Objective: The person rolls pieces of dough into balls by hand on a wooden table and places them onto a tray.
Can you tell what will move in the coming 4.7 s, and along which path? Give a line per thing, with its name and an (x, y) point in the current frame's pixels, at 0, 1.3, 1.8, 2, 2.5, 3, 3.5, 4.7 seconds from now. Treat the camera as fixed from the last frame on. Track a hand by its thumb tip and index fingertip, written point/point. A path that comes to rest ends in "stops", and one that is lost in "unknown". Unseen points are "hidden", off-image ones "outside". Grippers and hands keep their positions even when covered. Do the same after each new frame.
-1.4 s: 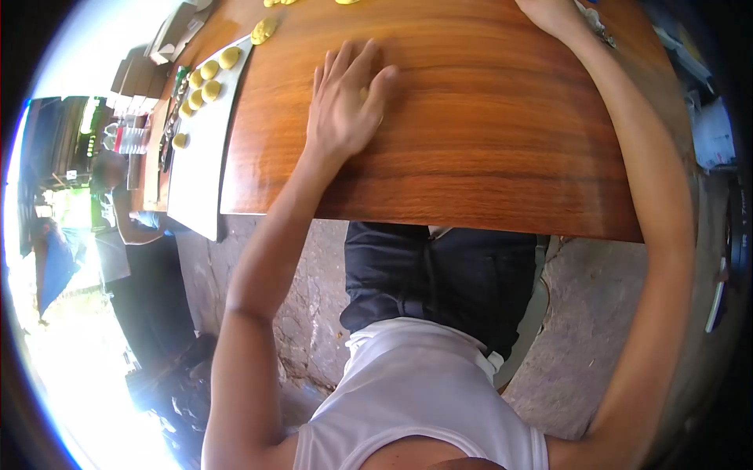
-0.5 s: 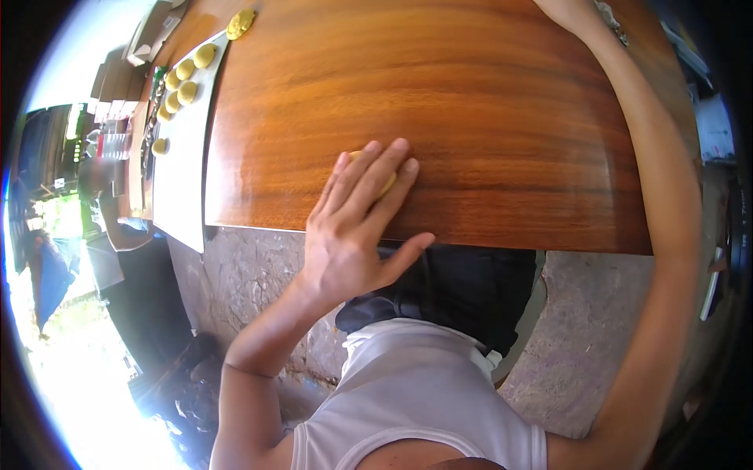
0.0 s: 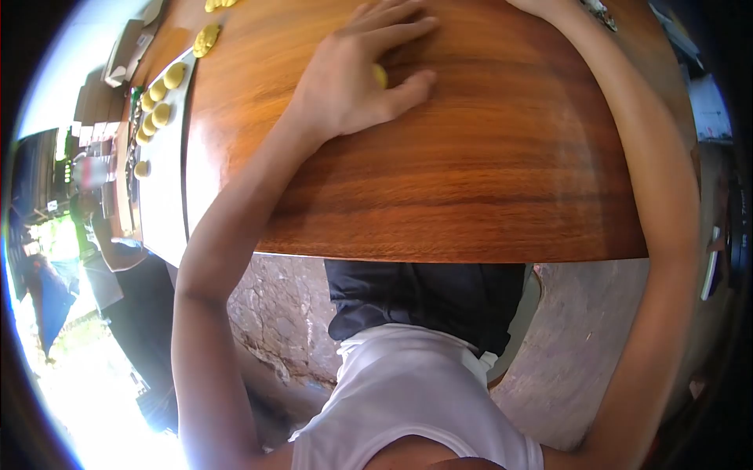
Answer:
yellow dough ball: (376, 78) hidden (352, 210) (360, 168) (350, 169) (350, 169) (350, 169) hidden

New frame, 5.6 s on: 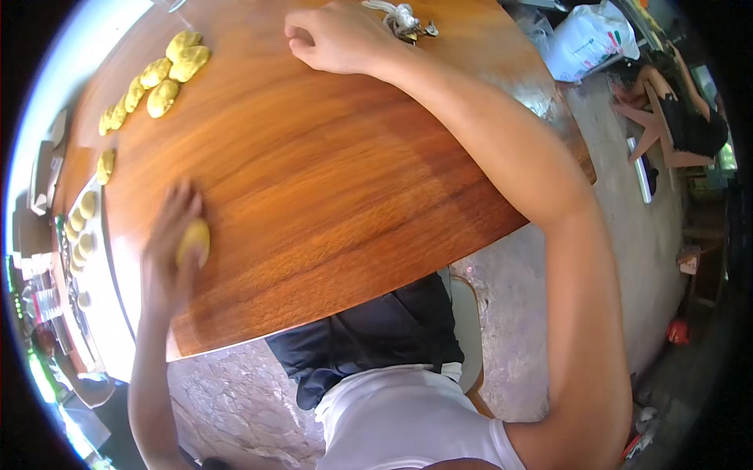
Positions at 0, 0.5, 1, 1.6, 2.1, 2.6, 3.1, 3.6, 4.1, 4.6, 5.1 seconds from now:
yellow dough ball: (194, 243) (239, 297) hidden hidden (193, 237) (257, 275) (255, 228) (257, 181) (310, 170) (268, 256) (241, 170)
left hand: (197, 238)/(194, 197) (242, 289)/(237, 254) (297, 168)/(290, 124) (254, 110)/(254, 83) (185, 230)/(182, 195) (278, 294)/(254, 236) (303, 106)/(280, 66) (180, 106)/(208, 95) (227, 108)/(252, 103) (205, 94)/(223, 93) (209, 118)/(209, 108)
right hand: (294, 41)/(296, 39) (297, 48)/(295, 44) (297, 46)/(297, 43) (295, 45)/(291, 42) (296, 46)/(296, 44) (301, 49)/(302, 45) (294, 46)/(294, 35) (243, 186)/(231, 165) (305, 177)/(291, 153) (268, 260)/(250, 231) (227, 182)/(222, 150)

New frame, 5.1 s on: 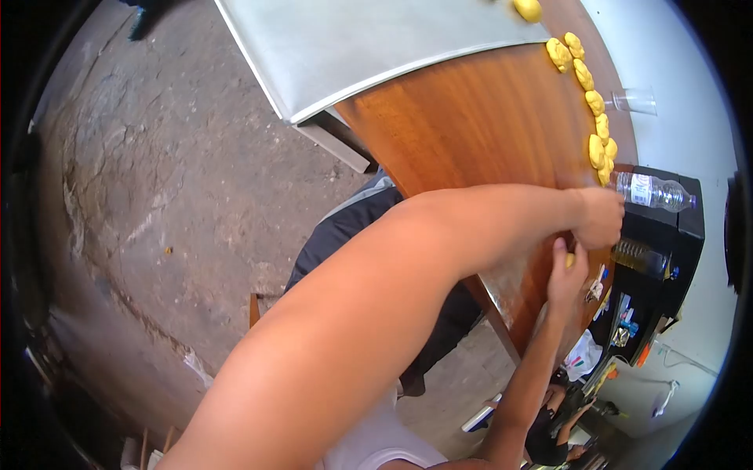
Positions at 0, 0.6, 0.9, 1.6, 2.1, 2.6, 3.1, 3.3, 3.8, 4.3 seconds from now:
yellow dough ball: (569, 260) (564, 234) (556, 289) (569, 270) (563, 292) (555, 301) (550, 292) (565, 278) (560, 295) (569, 243)
left hand: (597, 240)/(597, 230) (603, 187)/(595, 175) (597, 187)/(589, 176) (592, 185)/(585, 173) (593, 191)/(586, 178) (590, 191)/(584, 176) (589, 188)/(584, 170) (588, 186)/(585, 169) (587, 187)/(584, 172) (604, 207)/(594, 190)
right hand: (560, 241)/(570, 228) (551, 212)/(569, 192) (547, 284)/(562, 267) (569, 248)/(583, 235) (556, 280)/(573, 270) (546, 302)/(562, 286) (533, 297)/(546, 279) (559, 266)/(573, 252) (550, 290)/(562, 277) (584, 233)/(595, 210)

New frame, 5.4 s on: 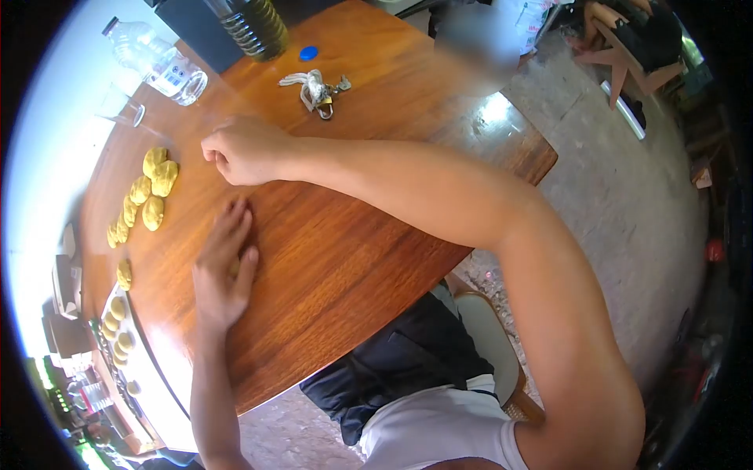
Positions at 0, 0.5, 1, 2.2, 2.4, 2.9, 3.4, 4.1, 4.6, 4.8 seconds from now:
yellow dough ball: (234, 266) (215, 266) (198, 307) (234, 351) (194, 299) (231, 345) (235, 342) (241, 337) (229, 286) (229, 286)
left hand: (246, 252)/(244, 212) (224, 242)/(216, 205) (203, 292)/(194, 259) (239, 346)/(230, 339) (203, 282)/(192, 262) (245, 347)/(230, 311) (276, 338)/(271, 306) (250, 338)/(233, 314) (227, 301)/(202, 250) (160, 258)/(165, 244)
right hand: (219, 160)/(218, 164) (220, 177)/(223, 178) (218, 179)/(222, 182) (219, 178)/(219, 177) (218, 178)/(215, 177) (219, 178)/(217, 177) (215, 177)/(209, 174) (216, 179)/(212, 176) (219, 178)/(212, 173) (223, 176)/(213, 170)

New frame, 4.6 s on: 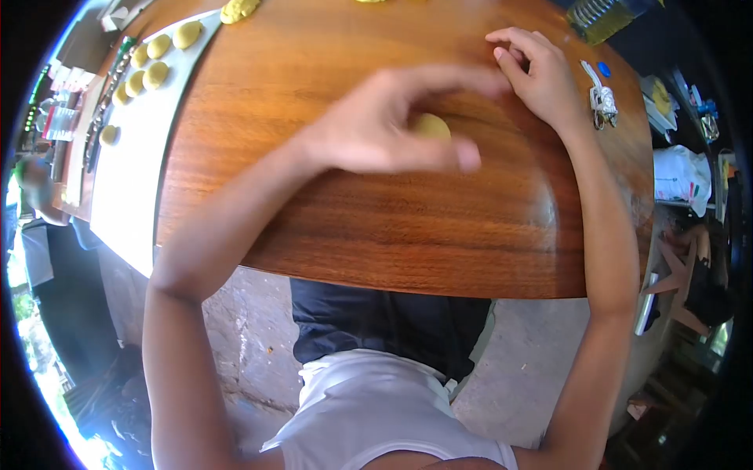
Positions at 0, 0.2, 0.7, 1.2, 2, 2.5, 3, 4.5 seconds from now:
yellow dough ball: (431, 132) (431, 132) (426, 143) (418, 143) (401, 109) (362, 134) (388, 146) (412, 151)
left hand: (470, 159)/(495, 91) (373, 25)/(385, 22) (409, 172)/(452, 128) (407, 159)/(442, 130) (387, 137)/(432, 91) (368, 153)/(353, 113) (378, 171)/(393, 117) outside

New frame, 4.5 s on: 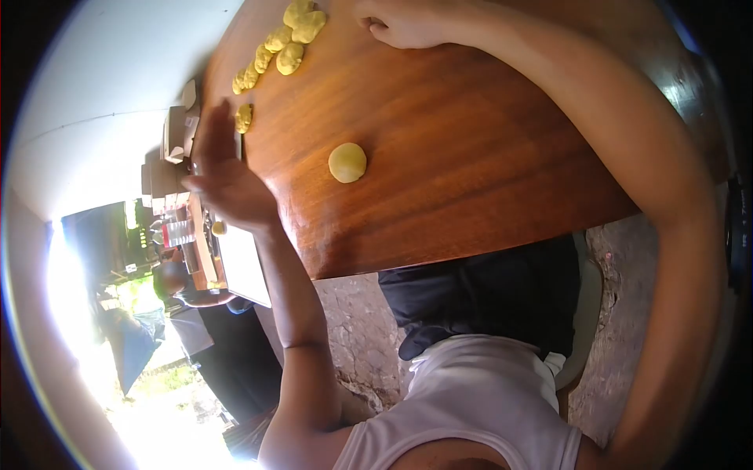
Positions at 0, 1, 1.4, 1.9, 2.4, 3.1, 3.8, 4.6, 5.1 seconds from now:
left hand: (179, 182)/(211, 105) (352, 182)/(346, 144) (293, 158)/(255, 100) (325, 153)/(310, 113) (340, 159)/(321, 115) (303, 123)/(302, 101) (301, 119)/(306, 102) (304, 116)/(305, 96) (302, 114)/(302, 94)
right hand: (375, 21)/(383, 25) (376, 20)/(378, 23) (376, 25)/(371, 22) (372, 67)/(361, 58) (367, 138)/(342, 127) (350, 162)/(319, 149) (321, 149)/(308, 115) (358, 166)/(335, 142) (373, 173)/(348, 155)

